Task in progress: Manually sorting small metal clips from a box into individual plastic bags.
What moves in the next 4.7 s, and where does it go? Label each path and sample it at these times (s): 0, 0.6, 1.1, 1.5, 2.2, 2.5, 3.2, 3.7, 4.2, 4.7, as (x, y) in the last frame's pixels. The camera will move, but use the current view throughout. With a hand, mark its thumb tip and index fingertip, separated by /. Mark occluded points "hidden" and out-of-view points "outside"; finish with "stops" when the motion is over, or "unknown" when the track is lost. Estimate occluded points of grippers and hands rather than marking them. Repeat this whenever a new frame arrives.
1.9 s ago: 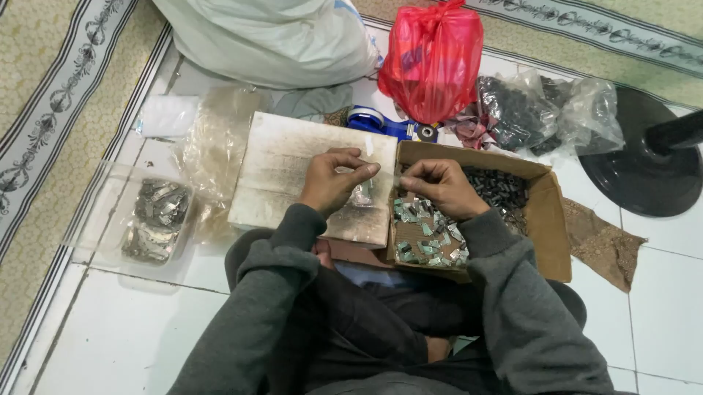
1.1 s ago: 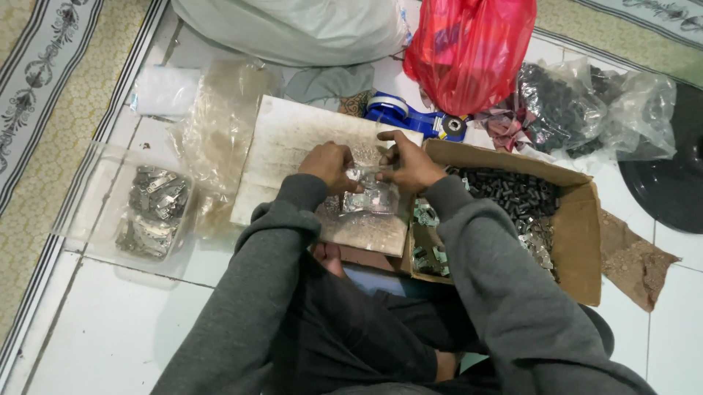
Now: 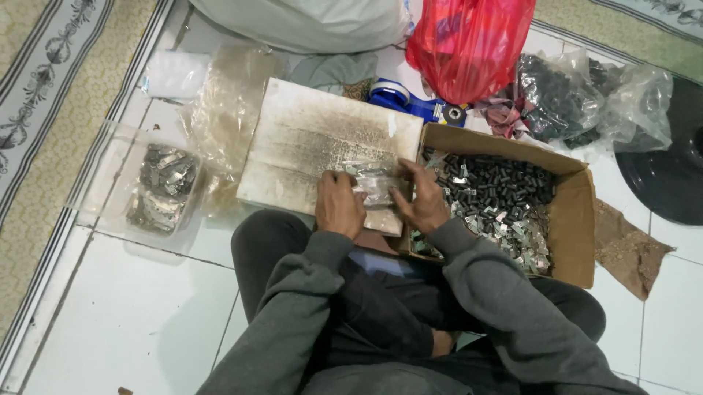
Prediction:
left hand: (360, 194)/(353, 186) (356, 183)/(344, 183) (351, 181)/(345, 185) (349, 184)/(344, 185) (351, 186)/(347, 186) (350, 186)/(345, 186) (351, 185)/(346, 187) (348, 187)/(346, 186) (356, 187)/(346, 186) (363, 190)/(341, 185)
right hand: (396, 185)/(403, 157) (390, 184)/(395, 142) (391, 180)/(397, 143) (388, 183)/(394, 145) (380, 187)/(394, 178) (368, 185)/(382, 175) (378, 188)/(379, 176) (372, 173)/(367, 169) (371, 171)/(367, 166) (370, 161)/(364, 150)

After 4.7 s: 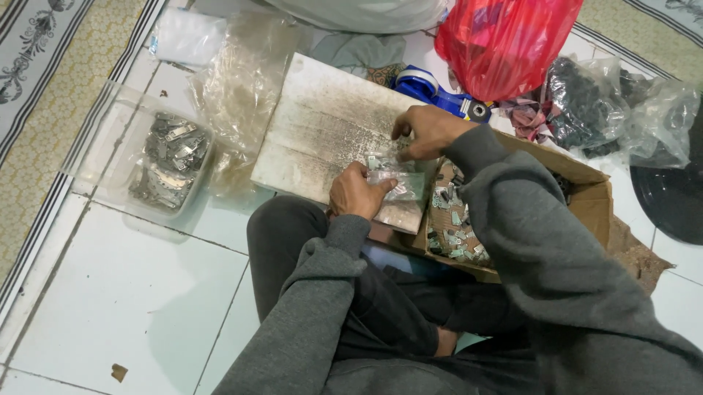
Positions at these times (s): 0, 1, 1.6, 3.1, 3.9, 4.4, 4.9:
small plastic bag of metal clips: (395, 180) (397, 180) (398, 180) (392, 178) (419, 171) (404, 180) (398, 177)
left hand: (389, 183)/(366, 176) (393, 182)/(366, 176) (381, 171)/(369, 176) (369, 164)/(356, 156) (391, 172)/(406, 149) (381, 177)/(371, 171) (388, 190)/(367, 165)
right hand: (401, 154)/(395, 141) (392, 163)/(392, 156) (393, 159)/(395, 154) (411, 191)/(414, 147) (423, 178)/(424, 164) (431, 185)/(427, 184) (412, 173)/(416, 150)

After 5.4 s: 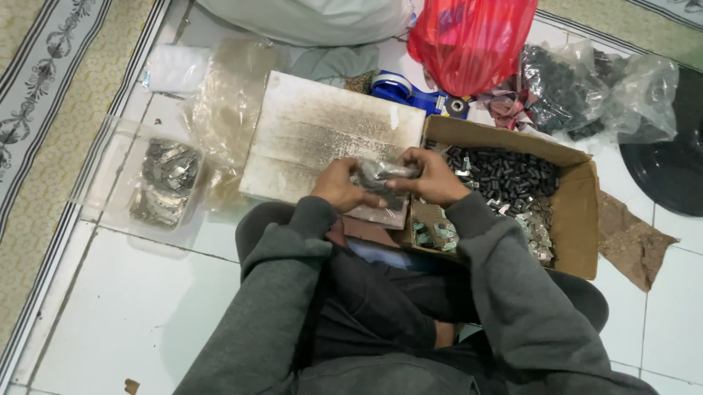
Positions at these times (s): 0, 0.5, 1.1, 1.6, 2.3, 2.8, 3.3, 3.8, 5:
small plastic bag of metal clips: (384, 174) (317, 162) (138, 211) (132, 205) (132, 197) (137, 198) (131, 202) stops
clear plastic tub of bagged clips: (167, 183) (167, 183) (167, 183) (167, 183) (167, 183) (167, 183) (164, 184) (152, 187) (120, 184)
empty clear plastic tub: (111, 166) (111, 166) (111, 166) (111, 166) (111, 166) (111, 166) (111, 166) (116, 174) (130, 159)
left hand: (388, 204)/(368, 170) (335, 165)/(311, 144) (164, 210)/(148, 209) (155, 214)/(110, 211) (153, 211)/(138, 195) (147, 211)/(134, 194) (123, 206)/(114, 208) (116, 203)/(118, 216) (146, 194)/(142, 201)
right hand: (392, 184)/(397, 167) (351, 154)/(351, 138) (184, 191)/(186, 174) (181, 188)/(179, 176) (179, 206)/(169, 190) (189, 194)/(186, 183) (182, 192)/(202, 181) (182, 192)/(197, 184) (174, 163)/(182, 162)

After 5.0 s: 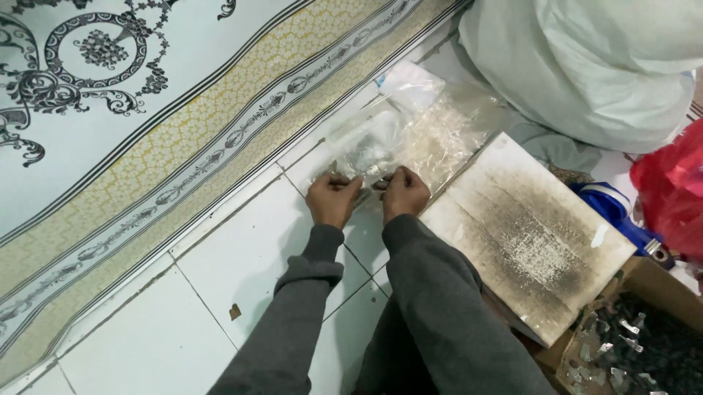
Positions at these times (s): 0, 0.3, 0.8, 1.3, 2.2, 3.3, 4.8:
clear plastic tub of bagged clips: (355, 165) (355, 165) (352, 174) (334, 146) (326, 142) stops
empty clear plastic tub: (357, 145) (365, 150) (402, 155) (375, 150) (370, 167) (362, 182) (356, 188)
left hand: (356, 181)/(346, 183) (358, 199)/(355, 202) (369, 197)/(372, 198) (341, 176)/(345, 173) (336, 177)/(336, 181) (311, 172)/(314, 178) (323, 201)/(317, 201)
right hand: (390, 169)/(392, 169) (389, 181)/(394, 179) (406, 174)/(407, 176) (377, 162)/(376, 161) (377, 191)/(386, 191) (378, 202)/(382, 205) (372, 202)/(385, 203)

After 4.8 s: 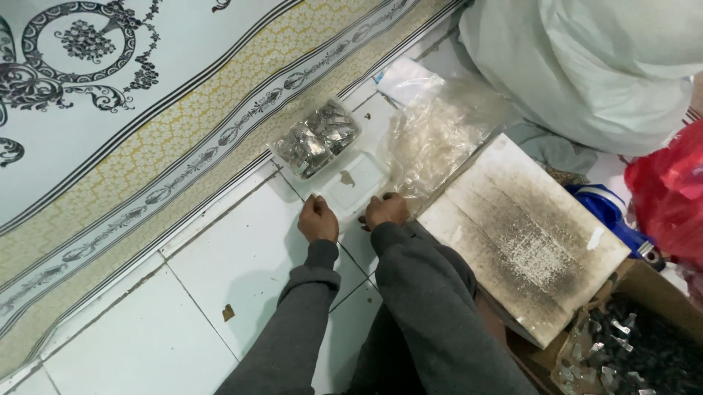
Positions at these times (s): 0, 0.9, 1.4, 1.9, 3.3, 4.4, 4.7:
handful of silver metal clips: hidden hidden hidden hidden outside outside (641, 340)
left hand: (319, 198)/(313, 197) (440, 210)/(438, 199) (646, 391)/(652, 384) outside outside outside (611, 349)/(634, 312)
right hand: (369, 199)/(382, 200) (500, 226)/(513, 212) outside outside outside outside (680, 339)/(668, 335)

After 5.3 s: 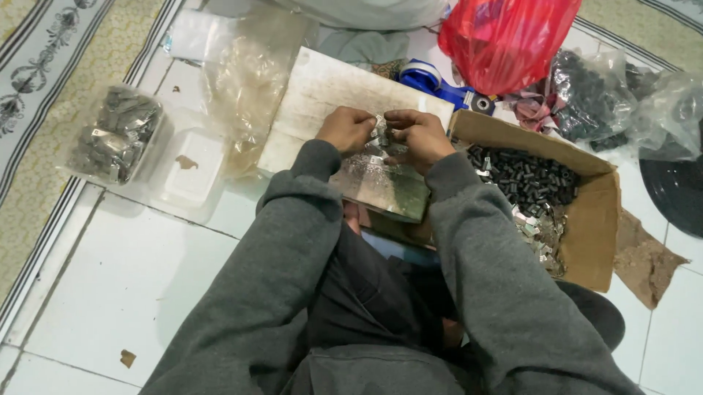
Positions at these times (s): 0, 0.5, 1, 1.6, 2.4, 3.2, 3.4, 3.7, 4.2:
handful of silver metal clips: (381, 134) (376, 142) (375, 143) (364, 144) stops
left hand: (376, 118)/(376, 118) (351, 120)/(362, 99) (363, 106)/(365, 113) (346, 124)/(353, 105) (510, 221)/(509, 212) (538, 259)/(525, 232) (526, 256)/(519, 235) (512, 243)/(516, 242) (527, 249)/(534, 247)
right hand: (395, 136)/(384, 113) (394, 135)/(393, 111) (394, 129)/(393, 115) (374, 142)/(369, 126) (542, 230)/(543, 224) (537, 258)/(531, 244) (530, 261)/(531, 248) (538, 259)/(537, 247) (541, 243)/(534, 244)

